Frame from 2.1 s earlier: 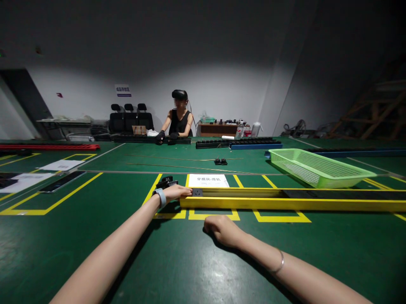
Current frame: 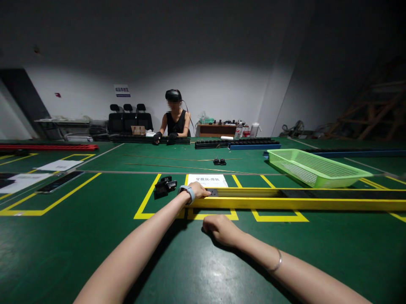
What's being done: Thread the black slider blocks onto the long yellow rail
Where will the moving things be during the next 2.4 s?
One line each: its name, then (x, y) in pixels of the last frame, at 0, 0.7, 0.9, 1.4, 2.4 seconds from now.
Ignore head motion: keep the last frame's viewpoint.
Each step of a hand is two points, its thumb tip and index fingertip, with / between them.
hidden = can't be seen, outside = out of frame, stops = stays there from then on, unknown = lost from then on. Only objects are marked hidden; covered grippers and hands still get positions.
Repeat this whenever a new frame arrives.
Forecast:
black slider block: (213, 193) (213, 192) (213, 192) (218, 192) (224, 192)
left hand: (213, 195)/(205, 198) (212, 194)/(205, 199) (212, 194)/(205, 199) (218, 194)/(211, 199) (223, 194)/(218, 200)

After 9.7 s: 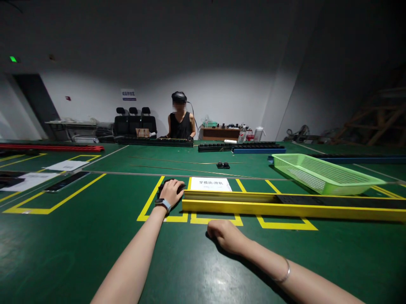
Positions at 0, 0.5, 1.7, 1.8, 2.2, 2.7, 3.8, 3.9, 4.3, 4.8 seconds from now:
left hand: (182, 189)/(184, 185) (160, 184)/(161, 181) (165, 183)/(163, 181) (163, 182)/(163, 181) (162, 184)/(163, 181) (168, 184)/(166, 181) (159, 184)/(160, 181) (160, 185)/(160, 182) (160, 184)/(159, 182) (155, 185)/(156, 184)

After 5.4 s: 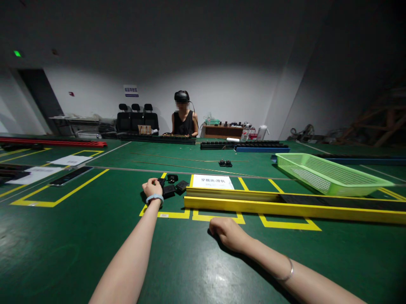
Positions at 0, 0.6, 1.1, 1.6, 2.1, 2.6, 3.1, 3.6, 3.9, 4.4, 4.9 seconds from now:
left hand: (156, 181)/(157, 180) (156, 180)/(158, 180) (163, 177)/(164, 177) (173, 179)/(175, 178) (171, 178)/(175, 179) (172, 178)/(175, 179) (172, 178)/(175, 177) (171, 177)/(175, 181) (173, 178)/(178, 181) stops

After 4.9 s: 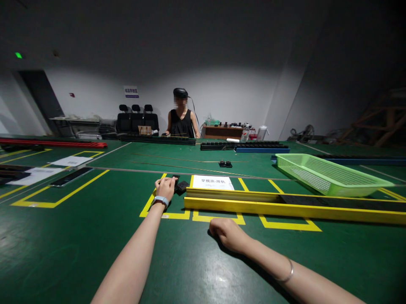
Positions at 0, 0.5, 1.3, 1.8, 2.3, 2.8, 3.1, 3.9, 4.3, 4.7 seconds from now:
black slider block: hidden (163, 184) (152, 174) (171, 181) (177, 193) (178, 192) (179, 189) (179, 192) stops
left hand: (174, 179)/(178, 180) (155, 181)/(158, 178) (150, 174)/(148, 171) (171, 182)/(173, 175) (174, 191)/(178, 183) (175, 190)/(177, 185) (176, 188)/(180, 180) (177, 192)/(178, 187) stops

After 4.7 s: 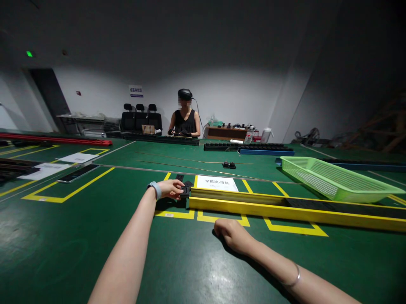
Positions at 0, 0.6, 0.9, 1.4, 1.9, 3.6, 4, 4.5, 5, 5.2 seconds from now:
black slider block: (186, 192) (186, 192) (187, 192) (186, 192) (188, 192) (196, 193) (201, 193) (205, 194) (213, 194) (216, 195)
left hand: (184, 192)/(184, 187) (185, 193)/(185, 188) (185, 194)/(186, 188) (185, 193)/(186, 188) (188, 193)/(188, 188) (199, 195)/(191, 194) (205, 196)/(195, 198) (208, 196)/(199, 200) (215, 197)/(207, 200) (217, 197)/(209, 200)

